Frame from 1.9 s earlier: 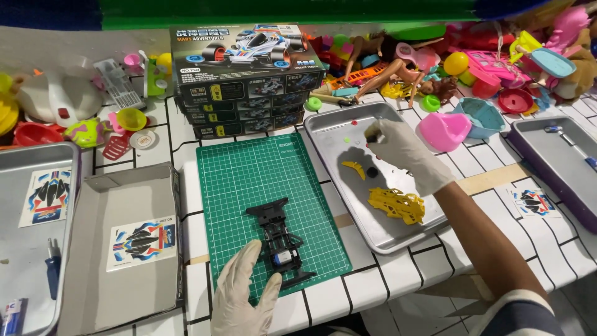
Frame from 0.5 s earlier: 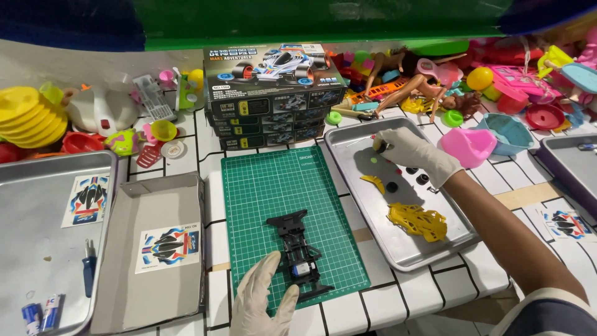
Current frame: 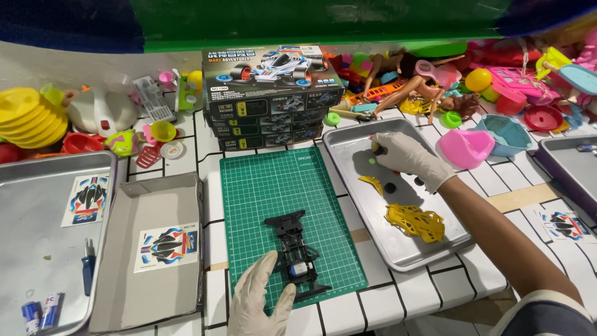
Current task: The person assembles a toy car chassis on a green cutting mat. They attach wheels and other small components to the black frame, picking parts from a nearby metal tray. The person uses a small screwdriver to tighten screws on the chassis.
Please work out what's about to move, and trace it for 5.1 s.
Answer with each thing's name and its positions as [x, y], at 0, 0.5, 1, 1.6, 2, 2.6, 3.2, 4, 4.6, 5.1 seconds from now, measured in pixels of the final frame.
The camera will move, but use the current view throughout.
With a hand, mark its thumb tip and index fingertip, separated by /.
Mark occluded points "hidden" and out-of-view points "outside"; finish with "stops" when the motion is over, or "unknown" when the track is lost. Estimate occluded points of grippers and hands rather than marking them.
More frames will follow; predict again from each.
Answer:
black toy car chassis: [296, 255] [296, 255] [296, 255] [296, 255] [296, 255] [296, 255] [296, 255] [296, 255] [306, 262] [283, 263]
black toy wheel: [378, 149] [356, 227] [326, 282] [320, 237] [320, 260] [316, 267] [315, 274] [348, 235] [349, 241] hidden
thin metal axle: hidden hidden [309, 285] [305, 268] [310, 273] [309, 279] [309, 284] [329, 246] [325, 255] [322, 263]
left hand: [293, 285]/[273, 251] [290, 285]/[275, 258] [305, 293]/[310, 278] [291, 280]/[306, 270] [304, 288]/[312, 290] [301, 296]/[305, 295] [298, 300]/[301, 314] [273, 275]/[291, 252] [328, 283]/[296, 244] [311, 282]/[268, 254]
right hand: [377, 157]/[379, 155] [350, 236]/[351, 231] [326, 282]/[322, 281] [322, 249]/[319, 232] [330, 266]/[321, 253] [325, 278]/[327, 266] [320, 286]/[321, 274] [348, 247]/[352, 226] [351, 252]/[353, 235] [341, 286]/[332, 283]

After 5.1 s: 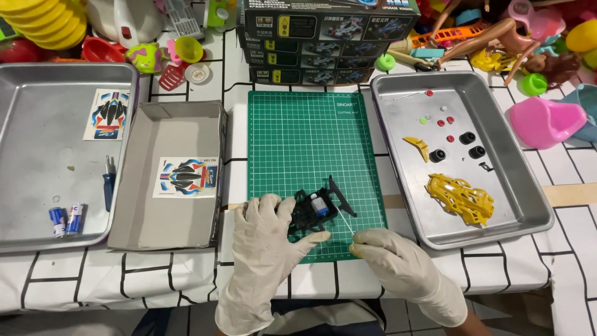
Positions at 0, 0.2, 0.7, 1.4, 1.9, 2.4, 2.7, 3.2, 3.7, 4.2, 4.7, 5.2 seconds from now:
thin metal axle: [346, 222] [343, 225] [343, 229] [342, 230] [341, 227] [341, 225] [339, 224] [332, 211] [330, 209] [334, 215] stops
small green gear: [423, 120] [423, 120] [423, 120] [423, 120] [423, 120] [423, 120] [423, 120] [423, 120] [423, 120] [423, 120] [423, 117] [398, 140]
left hand: [330, 239]/[287, 201] [329, 233]/[286, 200] [329, 236]/[291, 201] [329, 239]/[290, 204] [329, 235]/[285, 205] [329, 232]/[282, 211] [332, 237]/[287, 209] [332, 236]/[288, 207] [336, 234]/[287, 206] [326, 239]/[284, 199] [319, 239]/[288, 199] [303, 227]/[277, 187]
right hand: [363, 250]/[355, 245] [356, 253]/[352, 248] [356, 258]/[353, 252] [360, 266]/[351, 258] [361, 257]/[353, 250] [359, 257]/[347, 250] [358, 254]/[346, 247] [356, 235]/[334, 232] [353, 232]/[334, 230] [400, 227]/[389, 212] [433, 118]/[423, 114] [417, 124]/[413, 122]

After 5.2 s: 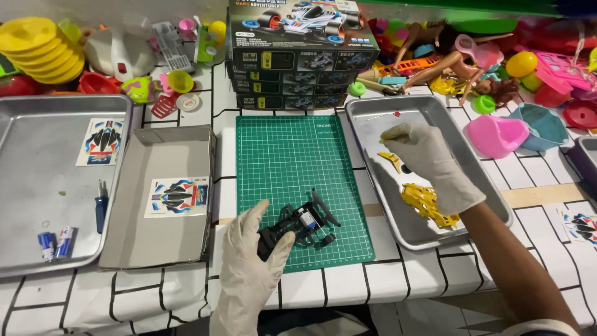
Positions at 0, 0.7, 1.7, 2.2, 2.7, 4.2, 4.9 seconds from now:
black toy car chassis: [291, 229] [291, 229] [303, 232] [304, 232] [304, 234] [304, 227] [311, 225]
small green gear: [372, 156] [323, 201] hidden hidden hidden hidden hidden
left hand: [291, 236]/[265, 202] [322, 206]/[317, 212] [298, 207]/[305, 214] [303, 205]/[310, 210] [303, 207]/[310, 211] [323, 242]/[309, 207] [333, 238]/[307, 198]
right hand: [387, 142]/[383, 140] [330, 207]/[324, 198] [336, 240]/[331, 228] [336, 242]/[331, 229] [337, 242]/[331, 230] [334, 242]/[337, 228] [340, 246]/[349, 229]

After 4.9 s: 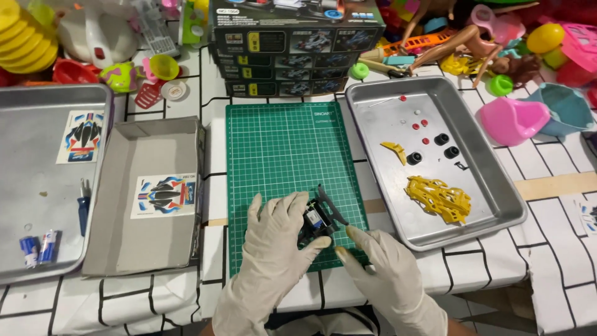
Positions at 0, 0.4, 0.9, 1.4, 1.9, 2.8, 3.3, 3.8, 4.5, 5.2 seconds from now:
black toy car chassis: [308, 225] [304, 226] [301, 227] [303, 233] [305, 238] [305, 238] [305, 238] [301, 242] [307, 243] [301, 231]
black toy wheel: [327, 241] [322, 242] [317, 247] [314, 253] [316, 255] [315, 257] [315, 256] [310, 262] [314, 263] [320, 250]
thin metal axle: [322, 217] [320, 222] [317, 226] [316, 231] hidden hidden hidden hidden hidden hidden
black toy wheel: [414, 159] [414, 159] [414, 158] [354, 187] [318, 207] [315, 210] [314, 213] [304, 215] [311, 219] [312, 210]
left hand: [331, 238]/[303, 195] [321, 255]/[303, 202] [322, 253]/[290, 200] [326, 264]/[295, 199] [329, 259]/[298, 202] [324, 262]/[297, 204] [323, 262]/[298, 203] [309, 266]/[290, 203] [309, 268]/[296, 206] [317, 261]/[295, 204]
right hand: [339, 248]/[349, 230] [415, 193]/[415, 180] [416, 154]/[414, 156] [352, 201]/[352, 186] [325, 207]/[317, 201] [323, 212]/[315, 203] [322, 217]/[315, 206] [308, 271]/[302, 204] [309, 260]/[305, 208] [349, 210]/[359, 157]

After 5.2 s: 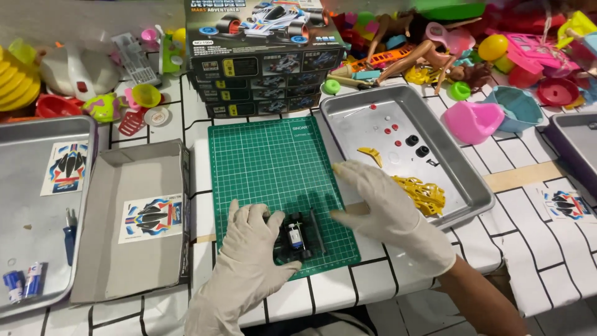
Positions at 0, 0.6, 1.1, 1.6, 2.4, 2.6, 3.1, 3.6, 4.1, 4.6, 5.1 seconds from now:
black toy wheel: [411, 141] [411, 141] [413, 133] [350, 111] [352, 111] [350, 105] [280, 162] [271, 177] [257, 176] [256, 179] [260, 250]
black toy wheel: [423, 151] [427, 140] hidden hidden hidden hidden [290, 162] [293, 165] [290, 146] [303, 156] [303, 156]
left hand: [304, 267]/[280, 214] [291, 275]/[259, 216] [282, 267]/[249, 217] [280, 265]/[249, 220] [278, 262]/[251, 220] [279, 261]/[249, 219] [280, 260]/[250, 217] [281, 254]/[251, 213] [252, 194]/[253, 170] [260, 184]/[259, 179] [254, 259]/[257, 243]
right hand: [329, 214]/[333, 164] [426, 147]/[423, 140] [416, 141]/[411, 126] [356, 116]/[345, 107] [358, 118]/[352, 110] [351, 114]/[348, 102] [286, 169]/[280, 163] [289, 165]/[271, 157] [283, 152]/[273, 146] [291, 137]/[281, 128] [311, 225]/[290, 218]

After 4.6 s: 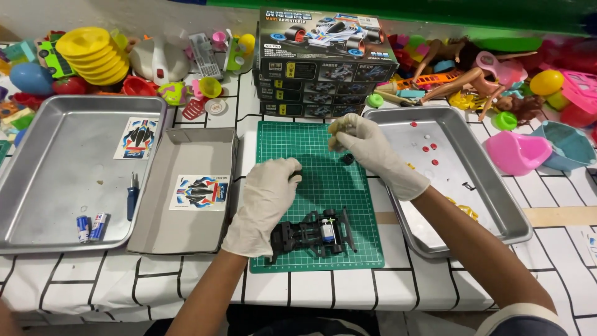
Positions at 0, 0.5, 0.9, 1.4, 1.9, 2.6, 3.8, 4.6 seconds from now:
black toy car chassis: [306, 235] [306, 235] [306, 235] [306, 235] [306, 235] [306, 235] [307, 204] [315, 210]
black toy wheel: [336, 249] [336, 249] hidden hidden hidden hidden [293, 179] [300, 184]
black toy wheel: [328, 214] [328, 214] [328, 214] [328, 214] [328, 214] hidden [325, 181] [331, 188]
black toy wheel: [297, 174] [298, 232] [308, 238] [310, 244] [319, 244] [328, 213] [356, 227] [343, 237]
thin metal axle: hidden hidden [316, 246] [319, 246] [322, 244] [326, 242] [337, 227] [332, 233]
left hand: [301, 178]/[301, 173] [296, 236]/[299, 224] [306, 243]/[308, 225] [316, 251]/[303, 237] [317, 243]/[309, 229] [306, 223]/[299, 192] [324, 242]/[282, 220] [326, 238]/[298, 226]
right hand: [337, 138]/[329, 128] [349, 218]/[330, 208] [333, 250]/[325, 233] [334, 255]/[326, 237] [344, 240]/[323, 234] [335, 220]/[333, 205] [353, 231]/[351, 220] [340, 239]/[343, 231]

